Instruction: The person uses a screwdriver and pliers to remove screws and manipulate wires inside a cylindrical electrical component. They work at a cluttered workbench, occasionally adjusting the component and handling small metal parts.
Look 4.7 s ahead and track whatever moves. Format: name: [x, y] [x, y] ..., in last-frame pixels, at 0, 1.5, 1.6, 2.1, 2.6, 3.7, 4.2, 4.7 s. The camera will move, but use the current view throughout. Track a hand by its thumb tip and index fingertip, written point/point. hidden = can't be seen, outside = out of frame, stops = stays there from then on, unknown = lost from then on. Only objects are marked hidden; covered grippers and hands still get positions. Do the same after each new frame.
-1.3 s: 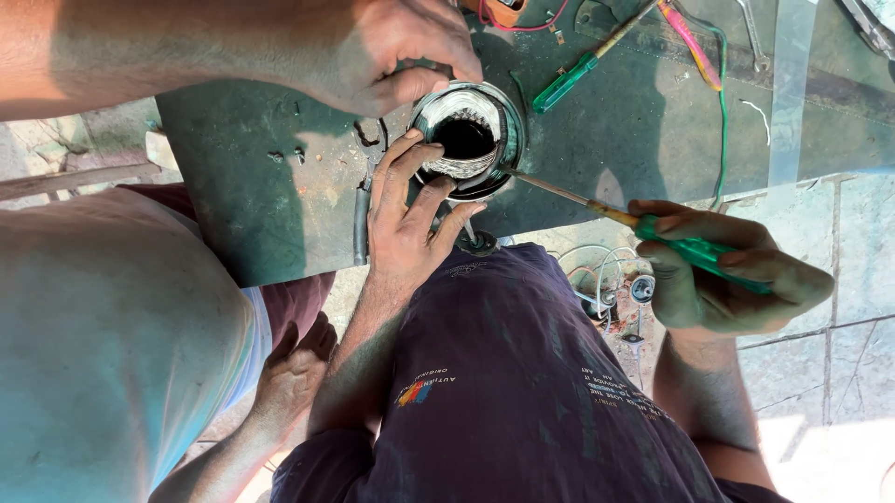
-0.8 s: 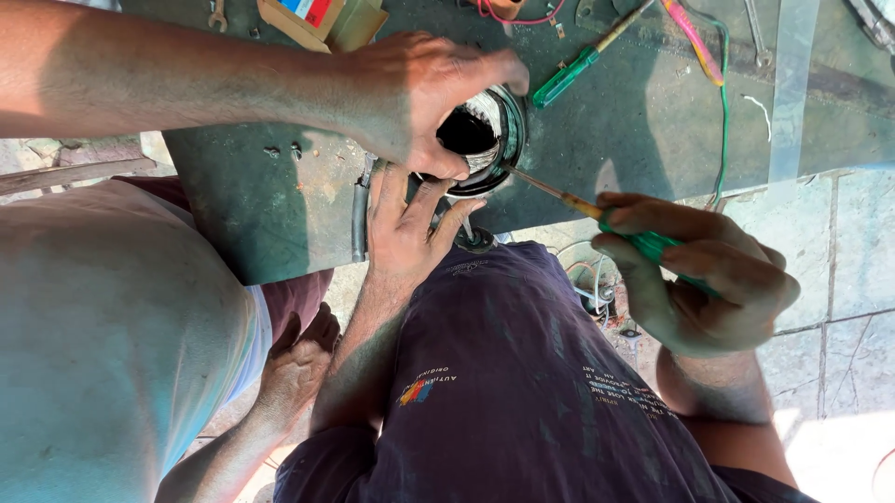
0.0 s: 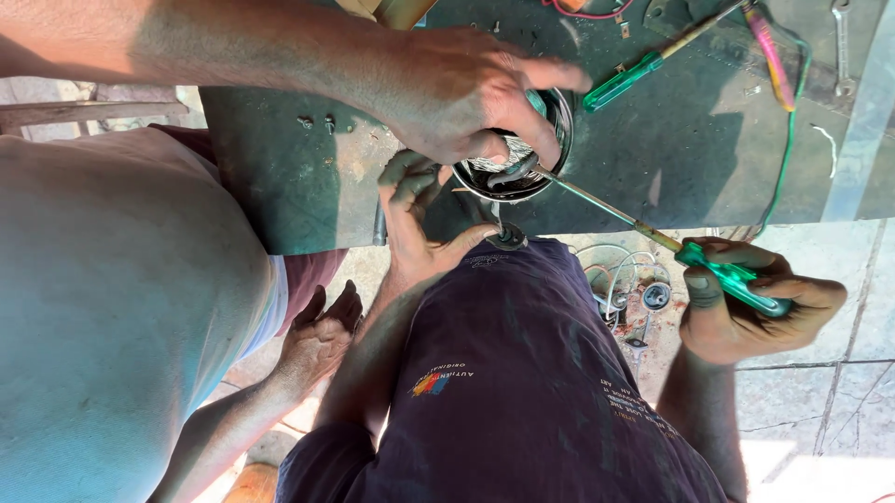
green-handled flat screwdriver: [663, 242] [651, 229] [650, 226] [642, 227] [634, 223] [587, 236] [677, 222] [603, 178]
cylindrical motor housing with wire windings: [512, 142] [512, 142] [512, 142] [512, 142] [512, 142] [482, 138] [549, 135] [556, 135]
black taped power cable: [512, 173] [512, 173] [512, 173] [512, 173] [512, 173] [512, 173] [606, 159] [551, 135]
left hand: [497, 233]/[428, 170] [468, 189]/[464, 164] [463, 188]/[459, 162] [426, 204]/[414, 185] [447, 209]/[407, 174] [503, 162]/[428, 104] [519, 154]/[452, 76] [554, 162]/[485, 74]
right hand: [699, 272]/[770, 283] [687, 258]/[752, 265] [686, 257]/[755, 265] [677, 253]/[745, 252] [665, 244]/[720, 240] [585, 260]/[606, 229] [670, 252]/[688, 207] [598, 190]/[612, 165]

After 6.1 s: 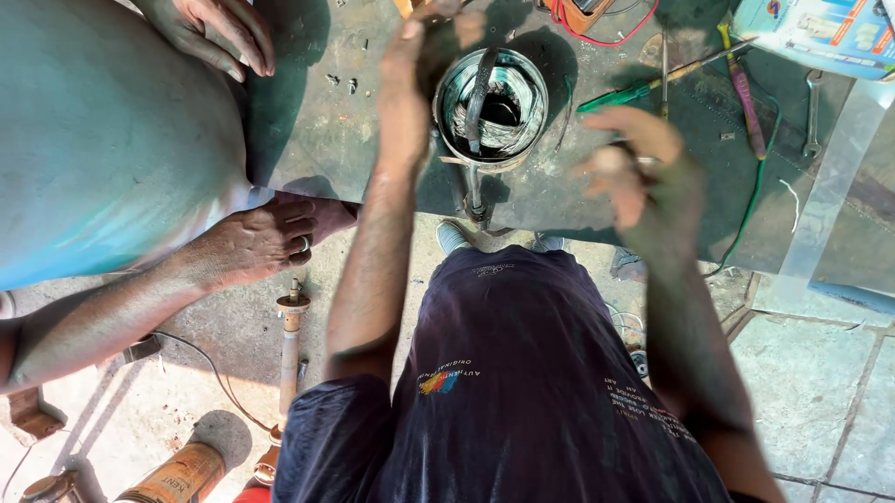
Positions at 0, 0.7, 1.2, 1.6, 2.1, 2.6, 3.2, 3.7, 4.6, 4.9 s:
cylindrical motor housing with wire windings: [489, 108] [507, 112] [504, 111] [509, 115] [487, 145] stops
black taped power cable: [477, 101] [465, 161] [468, 167] [534, 176] [551, 174] [551, 174] [534, 180] [539, 180] [522, 174] [497, 182]
left hand: [409, 31]/[446, 10] [476, 67]/[477, 29] [488, 62]/[475, 26] [491, 61]/[483, 29] [449, 74]/[436, 51] [401, 160]/[412, 149] [442, 154]/[441, 143] [444, 166]/[446, 173] [445, 207]/[436, 185] [488, 218]/[482, 201]
right hand: [600, 152]/[602, 117] [468, 198]/[463, 159] [493, 215]/[483, 206] [570, 181]/[540, 148] [639, 194]/[617, 161] [648, 195]/[642, 193] [650, 192]/[644, 191] [655, 197]/[649, 197] [624, 222]/[623, 221] [609, 218]/[613, 208]

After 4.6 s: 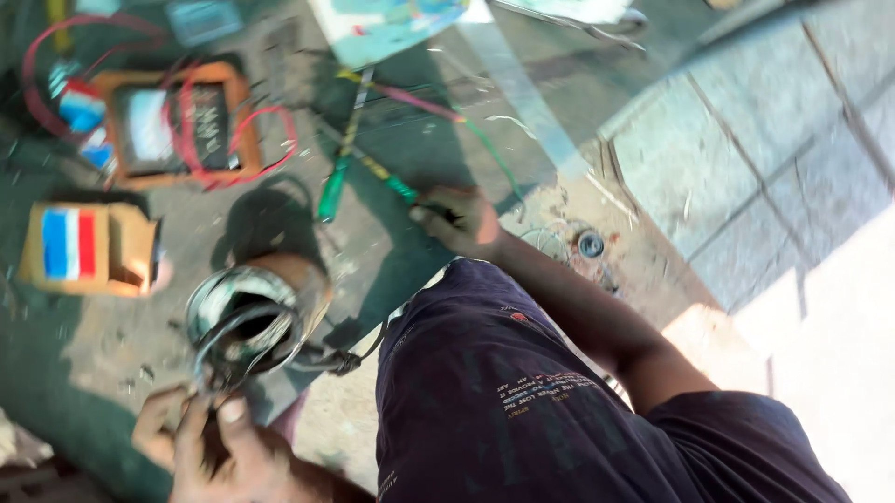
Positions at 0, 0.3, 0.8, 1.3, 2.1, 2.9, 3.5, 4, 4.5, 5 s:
black taped power cable: [259, 314] [281, 320] stops
left hand: [251, 381]/[231, 370] [308, 336]/[295, 326] [389, 305]/[383, 303] [360, 305]/[354, 305] [404, 299]/[395, 293] [446, 343]/[443, 338] [435, 472]/[413, 466] [427, 462]/[401, 451] [407, 476]/[385, 465] [408, 470]/[386, 455]
right hand: [420, 215]/[420, 213] [398, 232]/[394, 222] [498, 250]/[501, 264] [524, 309]/[524, 318] [545, 408]/[545, 413] [580, 205]/[584, 209] [437, 246]/[442, 250] [421, 267]/[425, 265] [386, 264]/[386, 264] [361, 309]/[371, 301]

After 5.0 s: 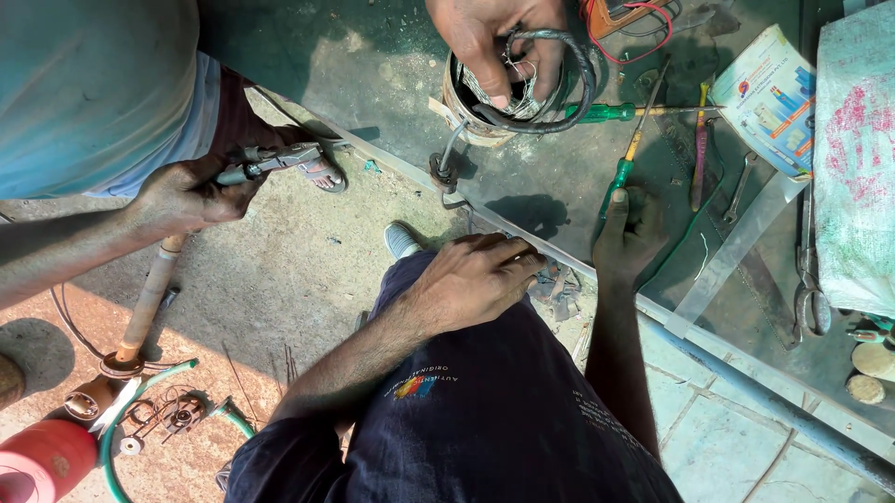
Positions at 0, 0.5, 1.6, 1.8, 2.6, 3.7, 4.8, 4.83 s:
right hand: [621, 191]/[621, 198] [617, 192]/[619, 197] [620, 219]/[628, 217] [620, 222]/[632, 217] [637, 200]/[642, 205] stops

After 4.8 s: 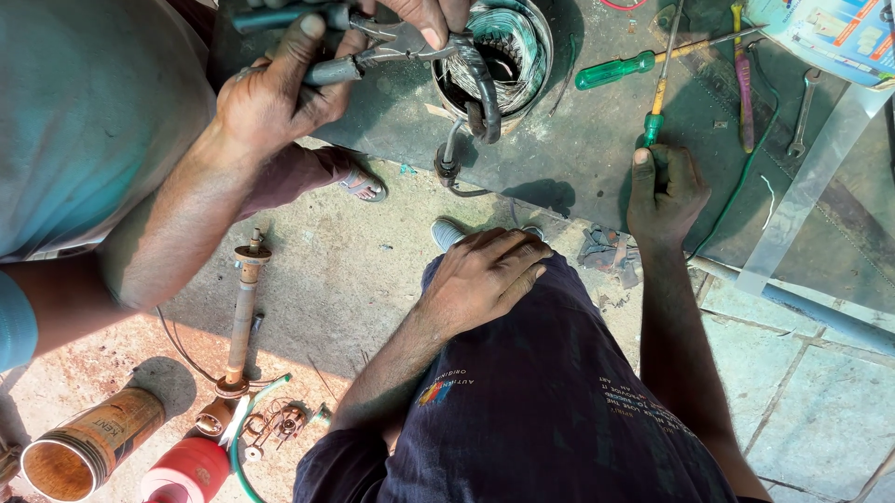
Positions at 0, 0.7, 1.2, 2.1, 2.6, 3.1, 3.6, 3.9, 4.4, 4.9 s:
black taped power cable: [491, 126] [491, 126] [446, 145] [429, 102] [446, 114] [440, 123] [446, 128] [450, 129] [457, 134] [460, 133]
left hand: [543, 277]/[545, 251] [525, 258]/[523, 239] [465, 180]/[429, 139] [453, 171]/[435, 126] [431, 170]/[430, 135] [425, 201]/[429, 170] stops
right hand: [640, 149]/[647, 157] [640, 151]/[648, 159] [618, 151]/[629, 146] [492, 94]/[533, 66] [548, 121]/[526, 105] [527, 126]/[511, 86] [537, 114]/[533, 92] [536, 135]/[535, 122] [555, 132]/[557, 129] [555, 134]/[555, 125]

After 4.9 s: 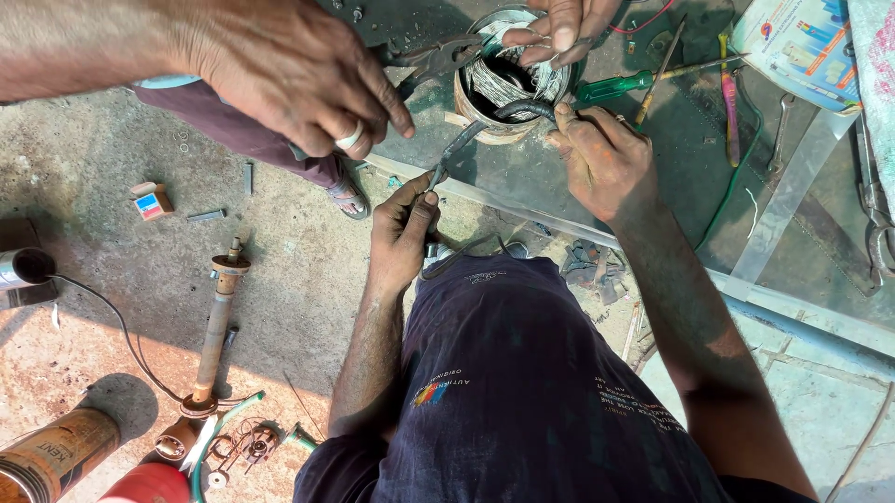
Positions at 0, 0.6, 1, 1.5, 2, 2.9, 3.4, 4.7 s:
black taped power cable: [489, 119] [489, 118] [490, 118] [490, 119] [489, 121] [518, 111] [536, 120] [514, 113]
left hand: [433, 194]/[439, 174] [432, 193]/[437, 175] [432, 194]/[437, 175] [433, 194]/[438, 176] [434, 195]/[438, 176] [431, 181]/[431, 160] [428, 211]/[438, 216] [443, 194]/[451, 178]
right hand: [562, 133]/[563, 123] [564, 139]/[563, 125] [561, 140]/[566, 132] [559, 141]/[565, 131] [560, 140]/[559, 116] [564, 141]/[571, 123] [565, 146]/[572, 116] [565, 154]/[572, 132]

